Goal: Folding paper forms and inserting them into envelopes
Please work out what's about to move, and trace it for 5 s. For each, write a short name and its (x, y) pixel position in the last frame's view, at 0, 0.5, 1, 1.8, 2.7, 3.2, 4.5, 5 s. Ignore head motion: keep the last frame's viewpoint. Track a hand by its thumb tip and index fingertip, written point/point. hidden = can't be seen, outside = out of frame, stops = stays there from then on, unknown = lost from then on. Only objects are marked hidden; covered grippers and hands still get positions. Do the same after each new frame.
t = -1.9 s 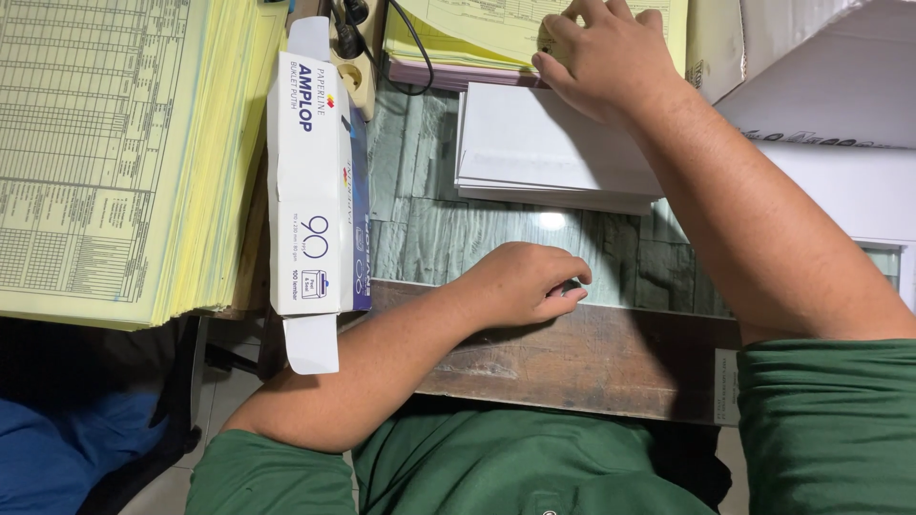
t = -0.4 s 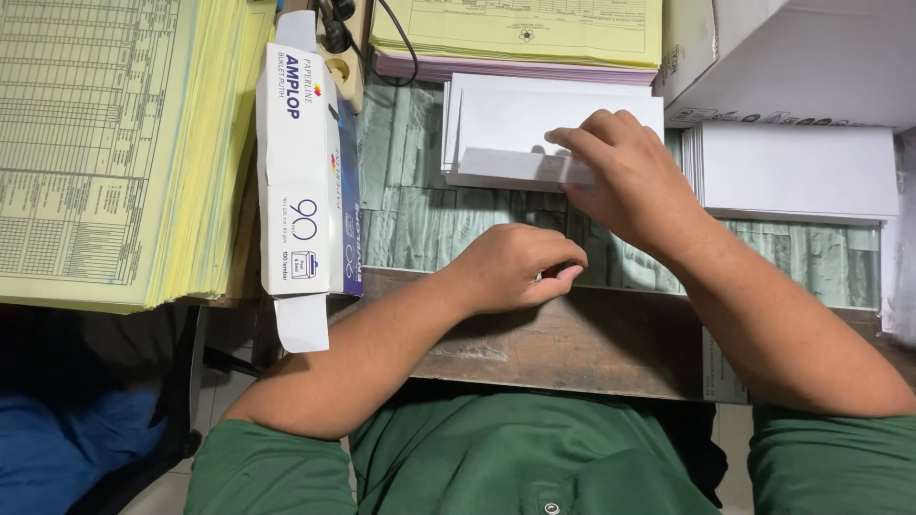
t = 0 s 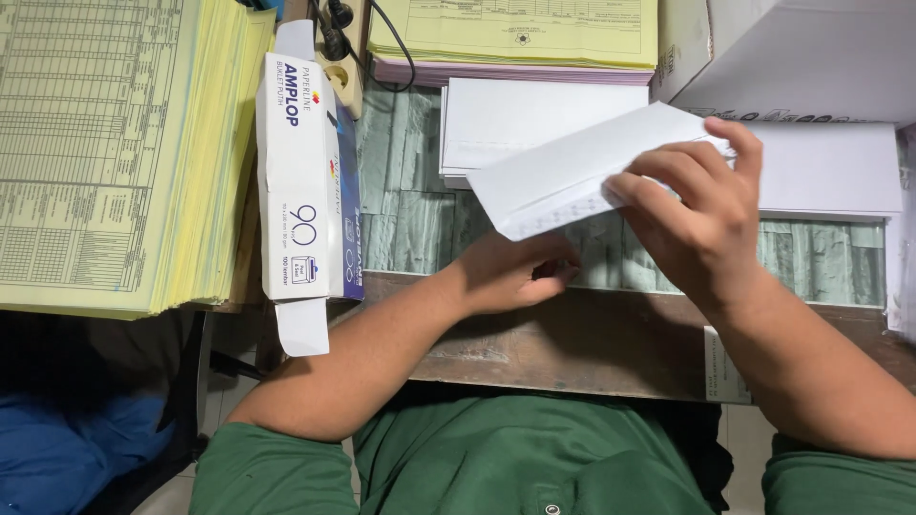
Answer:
white envelope: (594, 169) (606, 258) (623, 256) (615, 240) (611, 239) (582, 232) (606, 328) (580, 323)
yellow printed form: hidden hidden hidden (594, 247) (605, 236) (678, 259) (779, 229) (742, 238)
left hand: (568, 272)/(567, 265) (536, 186)/(566, 198) (582, 294)/(573, 189) (583, 290)/(548, 169) (579, 282)/(557, 177) (580, 277)/(550, 174) (569, 335)/(600, 338) (560, 337)/(577, 326)
right hand: (615, 182)/(617, 187) (642, 258)/(646, 274) (620, 274)/(628, 289) (636, 282)/(615, 281) (613, 307)/(600, 267) (761, 296)/(723, 274) (900, 178)/(844, 172) (868, 183)/(802, 182)

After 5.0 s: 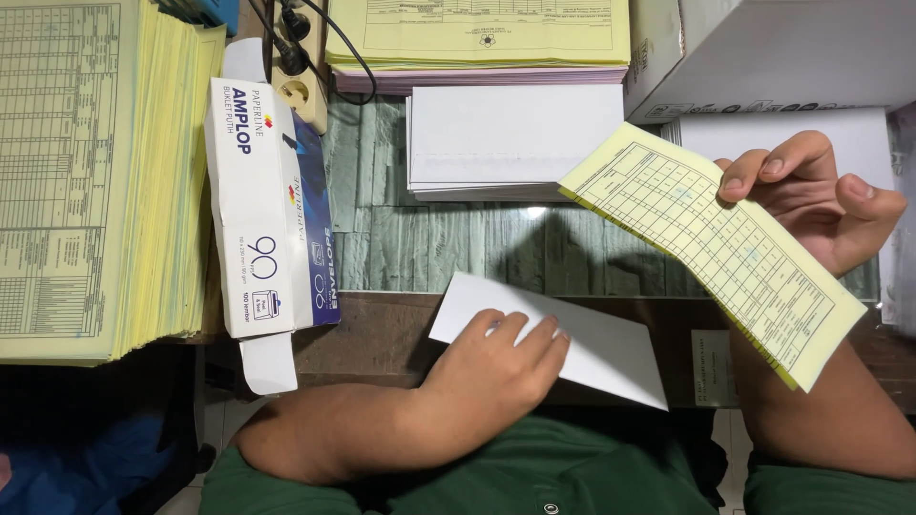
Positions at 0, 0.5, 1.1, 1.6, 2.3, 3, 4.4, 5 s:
white envelope: (555, 338) (577, 323) (551, 317) (591, 291) (784, 178) (778, 163) stops
yellow printed form: (716, 246) (557, 248) (484, 196) (481, 194) (483, 192) (499, 202) (554, 234) (549, 237)
left hand: (537, 352)/(554, 340) (548, 301)/(557, 270) (458, 201)/(479, 177) (459, 205)/(475, 170) (461, 205)/(479, 172) (478, 213)/(494, 176) (539, 282)/(556, 244) (518, 276)/(542, 245)
right hand: (844, 186)/(774, 187) (628, 257)/(640, 256) (572, 352)/(555, 249) (626, 272)/(612, 261) (857, 154)/(850, 147) (714, 232)/(727, 165) (577, 266)/(595, 237) (585, 244)/(597, 229)

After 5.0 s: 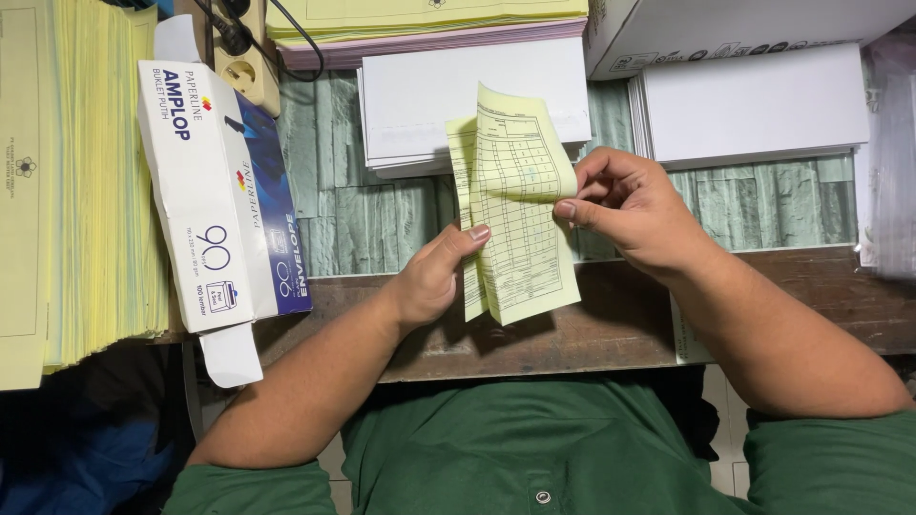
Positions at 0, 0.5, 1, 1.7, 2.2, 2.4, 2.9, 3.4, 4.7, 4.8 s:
yellow printed form: (518, 203) (514, 216) (528, 213) (542, 172) (557, 158) (561, 209) (517, 284) stops
left hand: (490, 247)/(513, 213) (492, 286)/(519, 236) (465, 277)/(486, 231) (449, 223)/(443, 136) (409, 230)/(390, 138) (420, 260)/(389, 189) (434, 284)/(371, 212) (529, 312)/(511, 246) (523, 323)/(520, 251) (525, 324)/(512, 249)
right hand: (554, 207)/(566, 190) (551, 219)/(541, 205) (591, 214)/(570, 193) (651, 128)/(642, 132) (759, 117)/(769, 121) (756, 197)/(780, 175) (643, 270)/(680, 204) (531, 301)/(544, 233) (522, 298)/(532, 237) (524, 300)/(536, 237)

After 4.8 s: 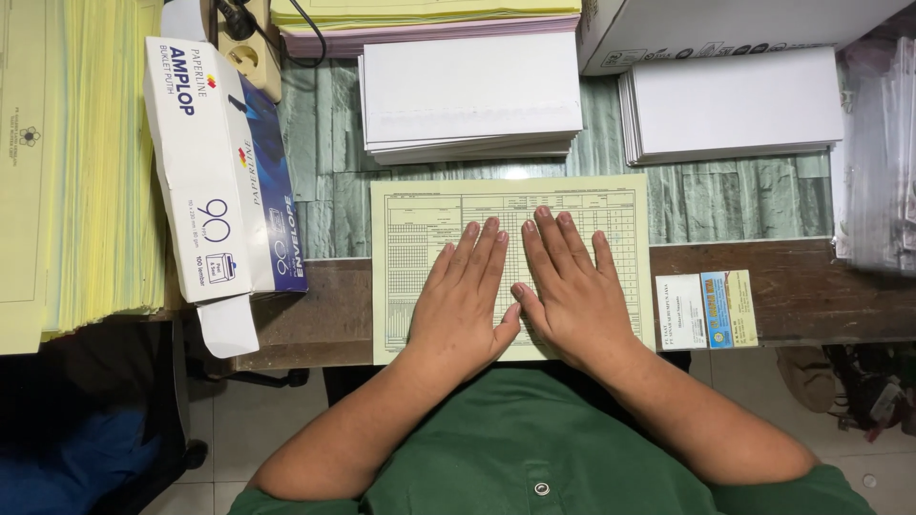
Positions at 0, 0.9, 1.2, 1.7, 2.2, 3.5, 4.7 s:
left hand: (516, 309)/(504, 235) (512, 304)/(506, 221) (512, 294)/(463, 213) (497, 286)/(457, 220) (514, 326)/(469, 242) (500, 333)/(442, 242) (485, 381)/(492, 288)
right hand: (514, 286)/(527, 225) (512, 282)/(527, 220) (531, 278)/(566, 214) (546, 273)/(570, 217) (524, 305)/(549, 230) (567, 314)/(569, 248) (537, 380)/(518, 315)

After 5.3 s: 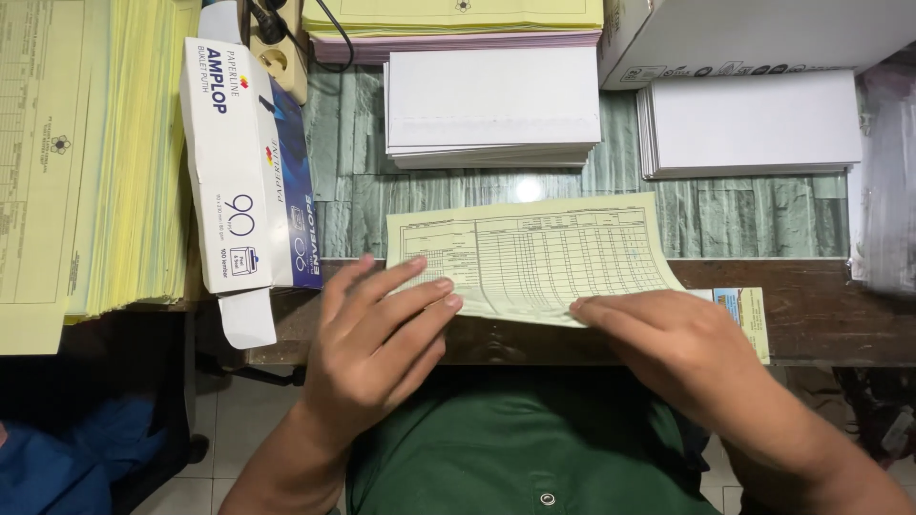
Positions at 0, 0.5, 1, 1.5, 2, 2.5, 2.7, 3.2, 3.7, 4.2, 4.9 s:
yellow printed form: (532, 265) (509, 135) outside outside outside (457, 4) stops
white envelope: (492, 97) (492, 97) (492, 97) (492, 97) (492, 97) (506, 104) (507, 108) (587, 191) (578, 242) (558, 227) (562, 232)
plain yellow sheet: hidden hidden hidden hidden hidden hidden hidden hidden (508, 313) (548, 235) (672, 256)
left hand: (444, 324)/(452, 303) (579, 324)/(566, 318) (552, 283)/(547, 284) (540, 273)/(536, 278) (538, 270)/(537, 272) (539, 264)/(543, 262) (545, 259)/(548, 256) (472, 208)/(480, 181) (549, 283)/(532, 178) (528, 235)/(517, 165) (553, 258)/(513, 155)

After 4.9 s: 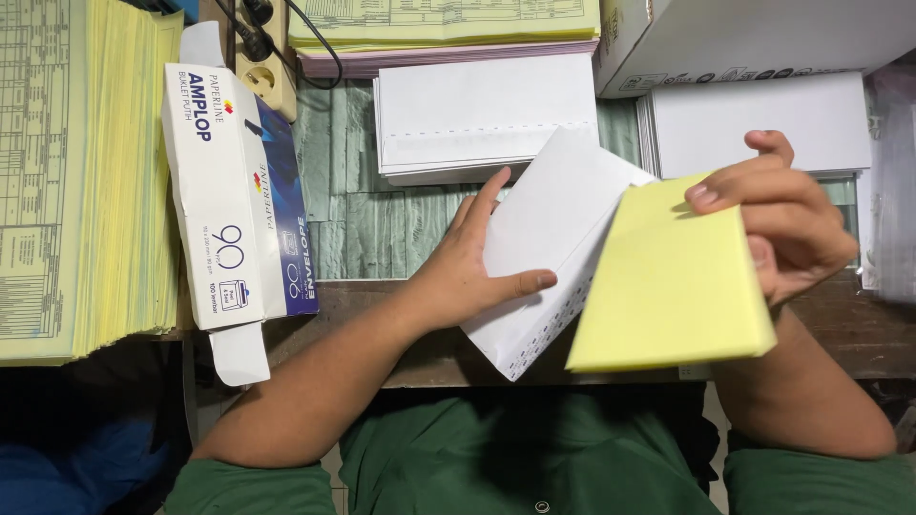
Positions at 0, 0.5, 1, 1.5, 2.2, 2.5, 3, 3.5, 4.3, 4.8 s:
white envelope: (558, 250) (562, 229) (511, 269) (501, 283) (740, 147) (749, 128) (760, 125) stops
plain yellow sheet: (673, 279) (744, 99) (527, 170) (435, 198) (447, 204) (455, 207) (457, 209) (496, 225) (514, 212) (542, 155)
left hand: (549, 280)/(506, 171) (494, 256)/(525, 234) (548, 313)/(508, 255) (426, 186)/(419, 155) (443, 192)/(440, 168) (451, 197)/(450, 176) (457, 200)/(457, 183) (494, 216)/(497, 206) (523, 253)/(536, 241) (437, 207)/(446, 196)
right hand: (750, 244)/(721, 228) (782, 138)/(803, 116) (614, 215)/(637, 196) (555, 274)/(528, 211) (829, 123)/(820, 120) (780, 109)/(793, 62) (706, 187)/(700, 152) (582, 253)/(579, 206) (569, 225)/(570, 214) (672, 156)/(676, 121)

